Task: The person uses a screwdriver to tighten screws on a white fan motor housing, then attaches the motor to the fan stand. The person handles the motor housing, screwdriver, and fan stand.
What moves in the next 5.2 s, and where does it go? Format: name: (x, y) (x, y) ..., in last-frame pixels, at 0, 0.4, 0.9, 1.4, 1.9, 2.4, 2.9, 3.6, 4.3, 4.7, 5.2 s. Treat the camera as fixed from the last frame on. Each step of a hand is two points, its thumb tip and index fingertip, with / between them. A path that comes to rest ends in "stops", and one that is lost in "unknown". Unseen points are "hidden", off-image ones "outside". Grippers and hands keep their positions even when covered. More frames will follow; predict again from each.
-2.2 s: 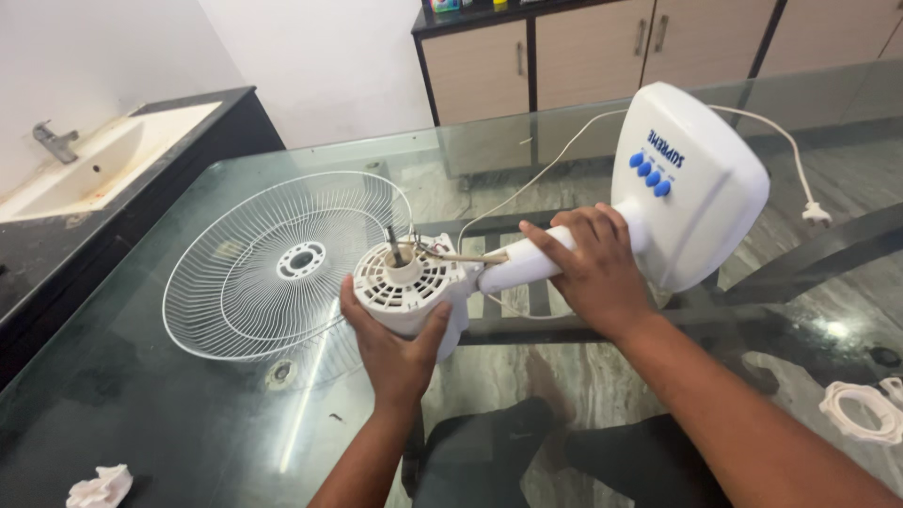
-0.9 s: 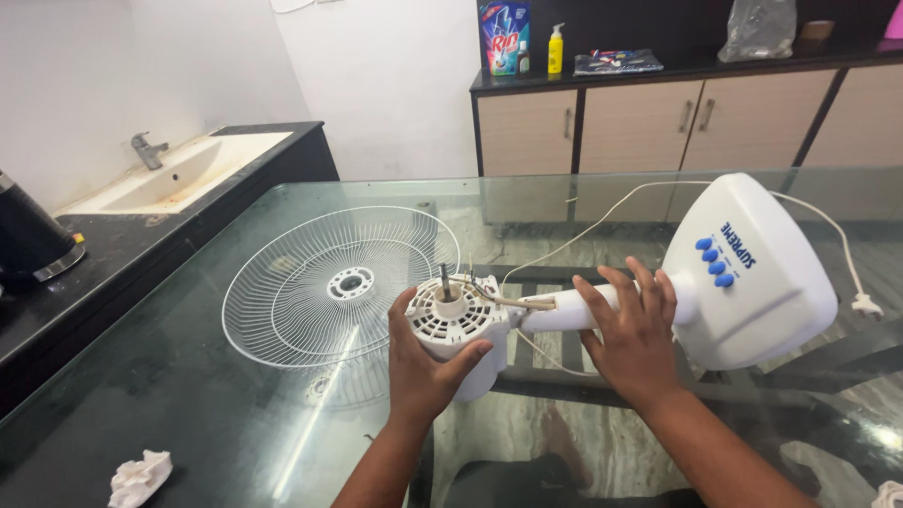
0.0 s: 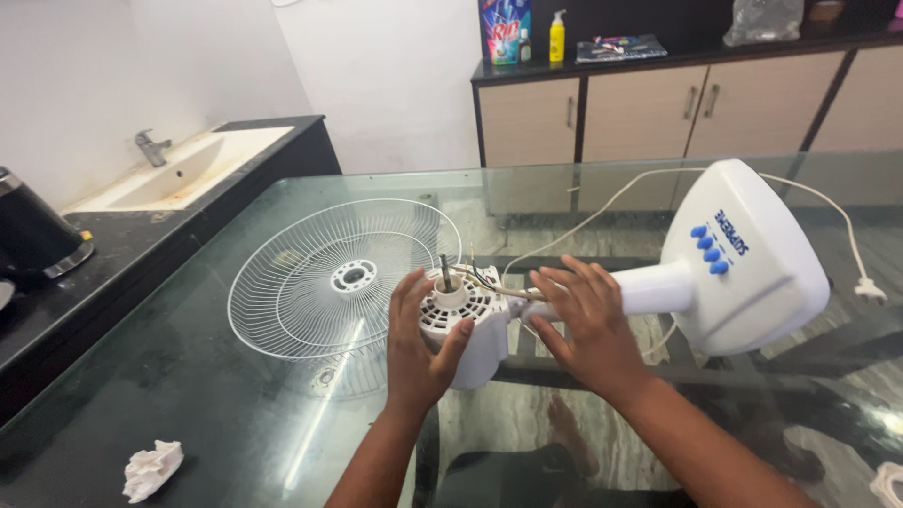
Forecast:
white fan motor housing: (464, 323) (461, 318) (458, 320) (465, 318) (460, 326) (514, 224) (698, 117) (726, 105) (712, 125) (689, 157) (698, 161)
white fan stand with blue buttons and cord: (684, 284) (685, 278) (710, 260) (687, 305) (682, 322) (675, 328) (667, 338) (661, 337) (644, 339) (646, 343) (671, 363)
left hand: (468, 323)/(432, 283) (479, 332)/(415, 275) (485, 337)/(399, 277) (492, 340)/(410, 277) (486, 342)/(416, 284) (562, 261)/(447, 127) (784, 148)/outside (844, 93)/(775, 39) (814, 100)/(770, 42) (799, 120)/(738, 70) (814, 33)/(666, 61)
right hand: (535, 325)/(535, 277) (540, 290)/(541, 280) (667, 211)/(663, 203) (767, 181)/(753, 173) (749, 222)/(722, 177) (646, 278)/(663, 239) (721, 206)/(719, 186) (708, 161)/(672, 150) (680, 178)/(660, 162) (679, 210)/(657, 191) (729, 240)/(753, 152)

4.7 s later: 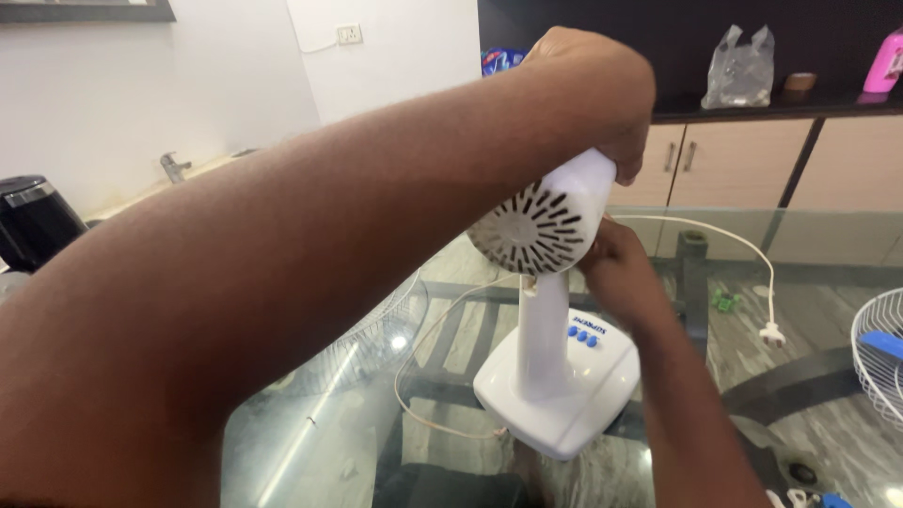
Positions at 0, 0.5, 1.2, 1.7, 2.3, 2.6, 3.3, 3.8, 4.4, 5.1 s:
white fan motor housing: (547, 205) (554, 208) (463, 251) (484, 286) (531, 272) (561, 264) (468, 203) (450, 146) (753, 74) (560, 143)
white fan stand with blue buttons and cord: (545, 364) (547, 378) (563, 352) (563, 352) (563, 352) (563, 352) (570, 358) (542, 351) stops
left hand: (616, 179)/(582, 140) (612, 117)/(531, 131) (524, 335)/(515, 310) (462, 297)/(493, 296) (543, 253)/(504, 211) (542, 306)/(548, 234) (475, 243)/(445, 196) (436, 213)/(430, 155) (647, 70)/outside (541, 228)/(468, 116)
right hand: (568, 248)/(552, 232) (579, 272)/(609, 203) (530, 312)/(522, 224) (460, 318)/(468, 295) (492, 380)/(502, 340) (628, 348)/(638, 294) (569, 328)/(608, 266) (534, 290)/(631, 131) (774, 173)/(795, 103) (597, 190)/(701, 95)

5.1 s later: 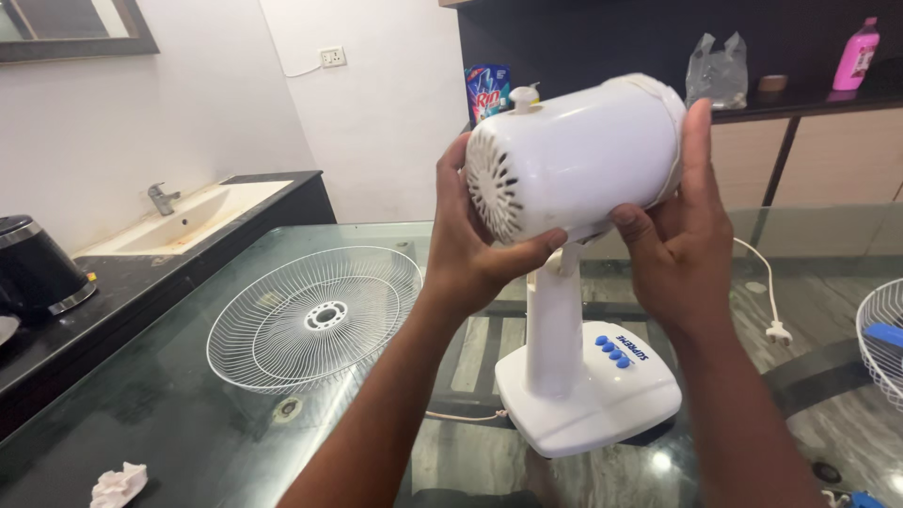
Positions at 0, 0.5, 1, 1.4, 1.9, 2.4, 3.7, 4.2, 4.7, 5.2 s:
white fan motor housing: (576, 158) (579, 143) (565, 156) (545, 152) (528, 159) (512, 151) (548, 165) (545, 173) (534, 190) (519, 199)
left hand: (562, 241)/(483, 133) (541, 232)/(465, 108) (536, 247)/(471, 135) (514, 245)/(506, 197) (499, 238)/(474, 158) (477, 209)/(478, 165) (514, 229)/(480, 176) (515, 221)/(474, 179) (508, 248)/(473, 205) (506, 245)/(506, 214)
right hand: (613, 203)/(708, 111) (615, 200)/(694, 128) (602, 206)/(672, 144) (588, 211)/(643, 155) (574, 219)/(629, 153) (581, 231)/(594, 219) (602, 233)/(594, 239) (600, 241)/(597, 253) (591, 255)/(591, 264) (594, 251)/(589, 250)

